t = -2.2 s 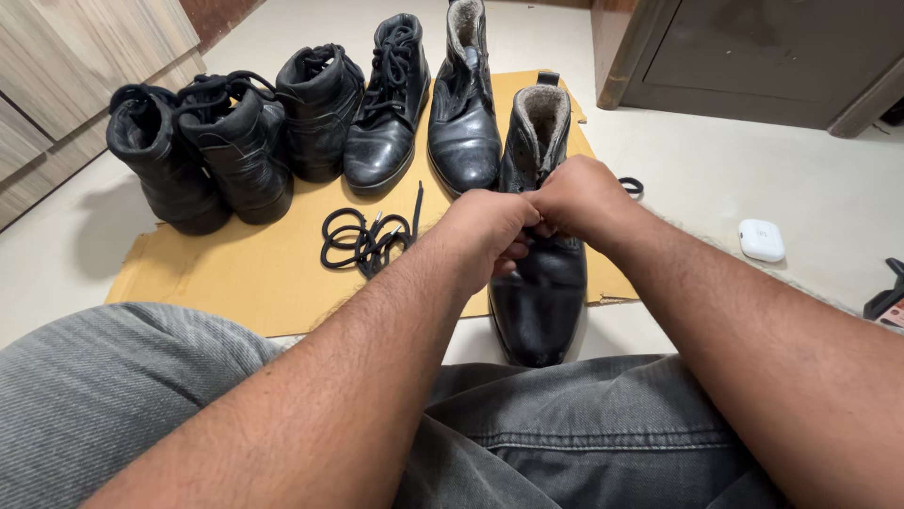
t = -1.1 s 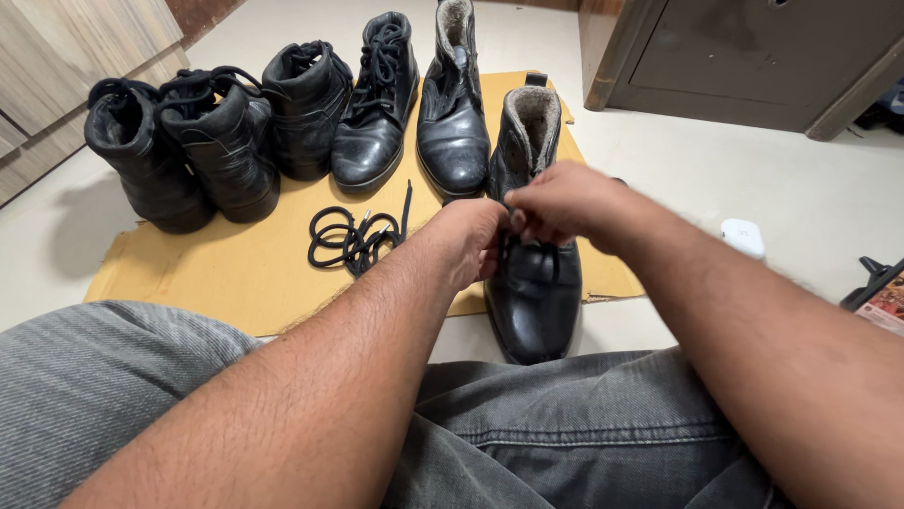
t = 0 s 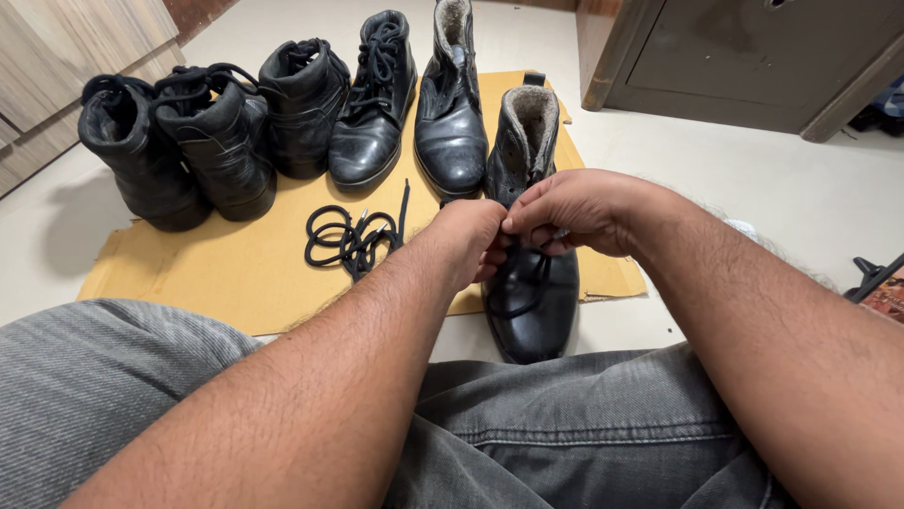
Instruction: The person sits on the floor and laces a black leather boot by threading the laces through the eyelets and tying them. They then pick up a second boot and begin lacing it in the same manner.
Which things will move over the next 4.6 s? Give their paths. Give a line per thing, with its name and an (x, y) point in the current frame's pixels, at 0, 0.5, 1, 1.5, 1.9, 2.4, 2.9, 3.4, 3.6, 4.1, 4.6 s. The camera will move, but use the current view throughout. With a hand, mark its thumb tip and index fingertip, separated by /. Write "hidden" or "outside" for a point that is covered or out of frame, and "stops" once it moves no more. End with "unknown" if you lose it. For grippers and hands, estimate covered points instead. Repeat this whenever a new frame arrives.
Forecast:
black shoelace: (528, 260) (515, 267) (512, 264) (507, 276) (501, 263) (508, 263) (502, 266) (509, 262) (516, 259) (512, 273) (532, 258)
left hand: (510, 222)/(509, 234) (528, 197)/(524, 216) (506, 221)/(504, 234) (507, 207)/(505, 225) (523, 195)/(520, 212) (504, 208)/(505, 224) (502, 207)/(501, 223) (494, 193)/(505, 223) (501, 213)/(508, 235) (506, 194)/(506, 214) (509, 225)/(519, 240)
right hand: (504, 225)/(511, 232) (517, 214)/(518, 225) (515, 220)/(517, 222) (518, 217)/(509, 228) (513, 204)/(520, 220) (512, 214)/(524, 217) (517, 199)/(515, 216) (512, 215)/(519, 221) (511, 216)/(515, 224) (507, 184)/(513, 225) (507, 215)/(513, 227)

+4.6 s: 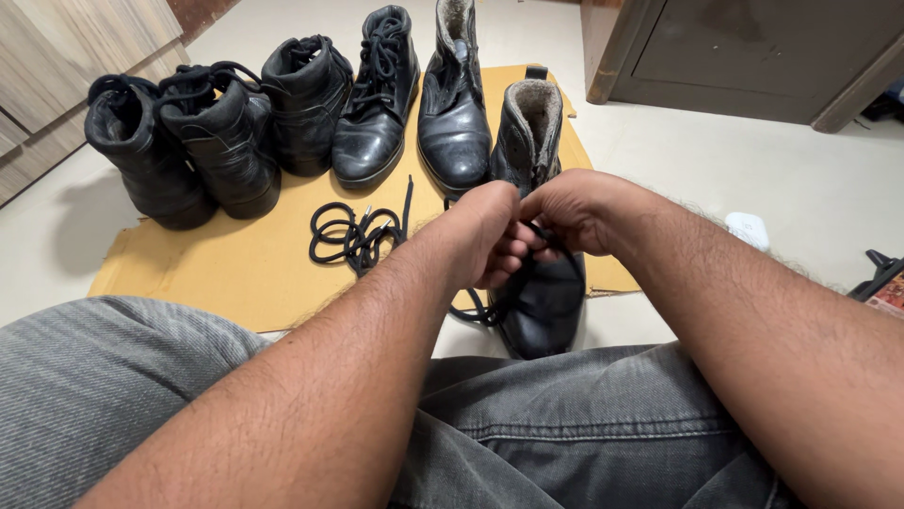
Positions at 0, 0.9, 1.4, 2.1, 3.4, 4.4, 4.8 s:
black fleece-lined leather boot: (540, 260) (537, 255) (535, 260) (537, 261) (535, 257) (534, 234) (533, 229)
black shoelace: (537, 254) (529, 271) (531, 269) (546, 268) (540, 267) (543, 267) (557, 282)
left hand: (514, 221)/(524, 237) (511, 216)/(511, 231) (521, 208)/(518, 228) (502, 224)/(509, 237) (509, 228)/(511, 233) (516, 210)/(496, 217) (501, 194)/(483, 199)
right hand: (512, 211)/(517, 223) (518, 231)/(513, 235) (526, 212)/(517, 233) (513, 224)/(515, 238) (507, 232)/(506, 245) (542, 241)/(557, 231) (555, 262)/(570, 259)

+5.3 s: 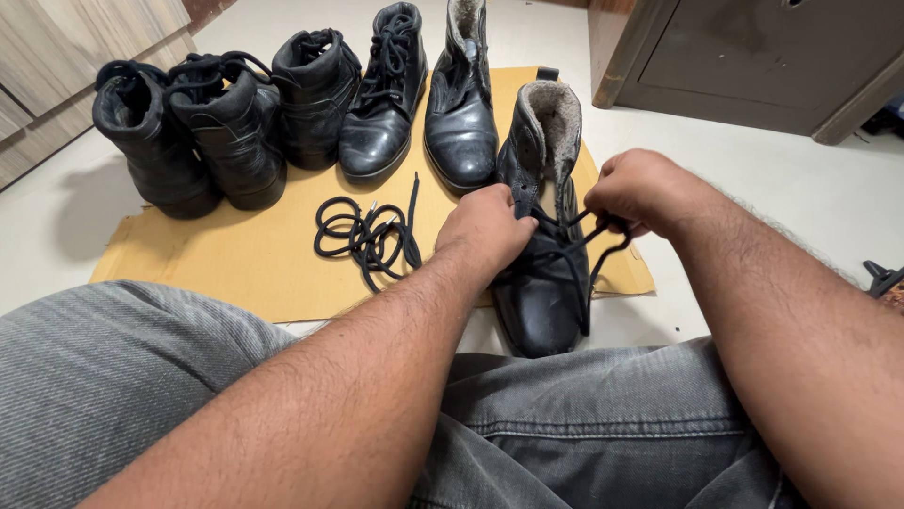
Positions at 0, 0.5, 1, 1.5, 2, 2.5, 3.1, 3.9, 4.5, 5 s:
black fleece-lined leather boot: (544, 229) (544, 227) (543, 223) (541, 229) (541, 245) (541, 246) (542, 239) (523, 224) (523, 228) (520, 233)
black shoelace: (586, 240) (598, 206) (639, 187) (611, 232) (619, 293) (621, 295) (620, 291) (598, 280) (587, 282) (596, 282)
left hand: (533, 226)/(508, 212) (505, 213)/(476, 184) (507, 218)/(510, 229) (524, 177)/(487, 171) (506, 209)/(491, 179) (499, 212)/(487, 174) (531, 200)/(522, 244) (499, 192)/(502, 194) (511, 180)/(519, 192) (510, 205)/(509, 217)
right hand: (596, 204)/(597, 207) (625, 157)/(622, 149) (658, 98)/(666, 56) (570, 174)/(552, 167) (532, 230)/(510, 204) (523, 227)/(507, 200) (542, 213)/(540, 212) (528, 186)/(515, 187) (522, 144)/(514, 172) (518, 195)/(515, 197)

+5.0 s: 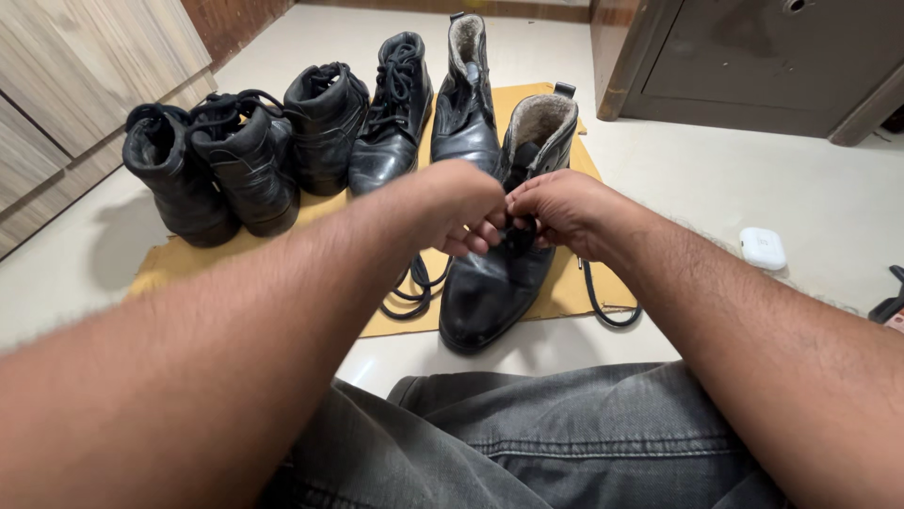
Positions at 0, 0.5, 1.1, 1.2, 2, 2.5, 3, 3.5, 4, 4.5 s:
black fleece-lined leather boot: (513, 243) (500, 244) (494, 259) (498, 249) (488, 239) (488, 239) (490, 234) (509, 239) (518, 254) (517, 247)
black shoelace: (590, 290) (529, 245) (493, 245) (487, 232) (471, 250) (476, 253) (436, 255) (437, 298) (482, 257) (450, 220)
left hand: (503, 215)/(503, 227) (495, 197)/(494, 210) (526, 228)/(513, 244) (513, 197)/(494, 221) (488, 180)/(477, 182) (497, 197)/(491, 207) (449, 214)/(445, 198) (487, 279)/(451, 235) (501, 203)/(496, 214) (474, 181)/(475, 189)
right hand: (511, 205)/(507, 208) (509, 230)/(505, 222) (503, 201)/(497, 217) (504, 196)/(500, 206) (523, 191)/(507, 210) (510, 182)/(501, 183) (495, 247)/(505, 239) (502, 217)/(504, 210) (482, 195)/(490, 183) (506, 203)/(506, 199)

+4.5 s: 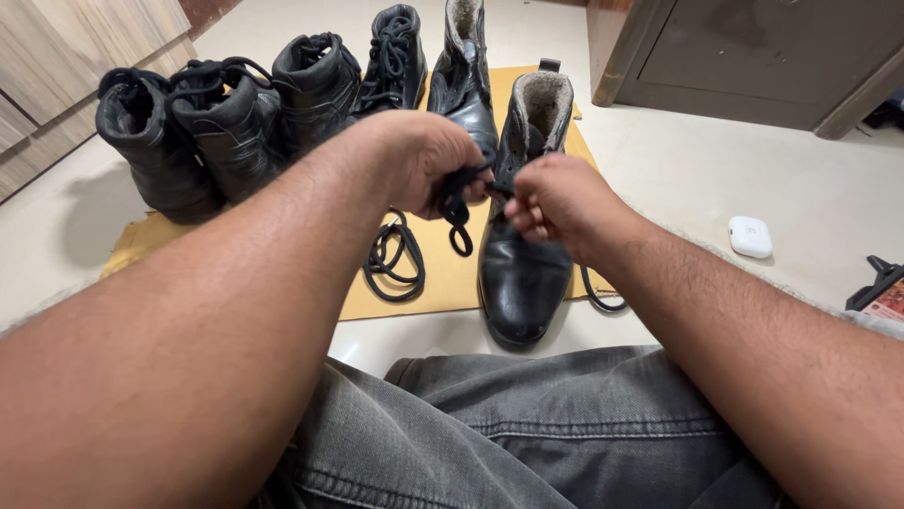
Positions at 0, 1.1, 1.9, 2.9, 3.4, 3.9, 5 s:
black fleece-lined leather boot: (528, 233) (529, 233) (526, 239) (534, 229) (539, 252) (529, 235) (528, 236)
black shoelace: (459, 205) (469, 194) (479, 216) (437, 181) (489, 266) (453, 192) (461, 210)
left hand: (485, 165)/(485, 173) (498, 179)/(492, 179) (499, 179)/(505, 196) (468, 143)/(465, 160) (522, 179)/(515, 202) (479, 158)/(489, 169) (496, 193)/(484, 185)
right hand: (516, 188)/(517, 184) (489, 177)/(503, 159) (497, 184)/(504, 194) (515, 199)/(516, 205) (474, 199)/(482, 203) (525, 206)/(518, 214) (520, 152)/(507, 166)

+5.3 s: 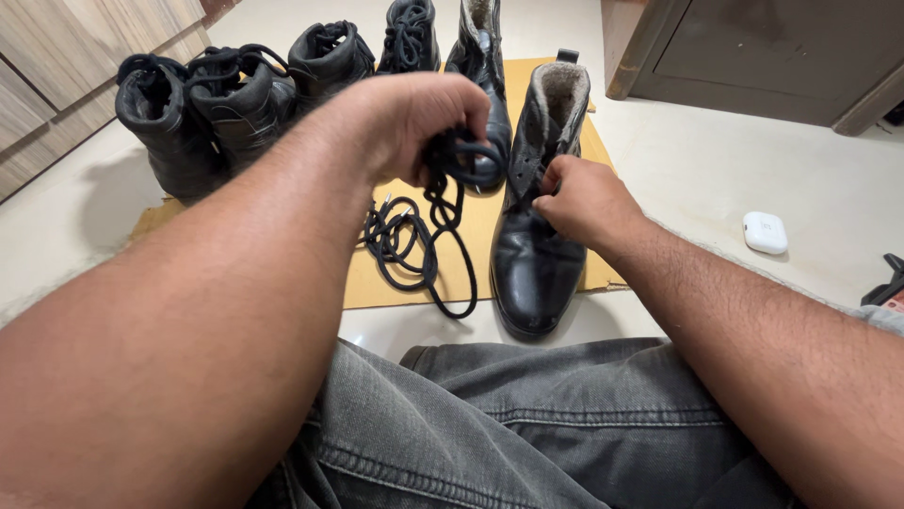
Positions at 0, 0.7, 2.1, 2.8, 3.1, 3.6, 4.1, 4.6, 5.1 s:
black fleece-lined leather boot: (540, 212) (541, 219) (553, 167) (549, 122) (555, 111) (566, 106) stops
black shoelace: (449, 198) (426, 265) stops
left hand: (480, 135)/(478, 133) (455, 200)/(440, 189) (532, 215)/(502, 180) (524, 216)/(503, 179) (520, 211)/(505, 183) (407, 133)/(407, 133) (381, 98)/(375, 102) (328, 70)/(316, 91) (288, 69)/(277, 112)
right hand: (542, 207)/(551, 196) (501, 194)/(549, 184) (533, 126)/(547, 126) (516, 68)/(527, 67) (519, 61)/(533, 58) (486, 162)/(500, 154) (410, 192)/(434, 183) (349, 113)/(333, 133) (392, 145)/(384, 158)

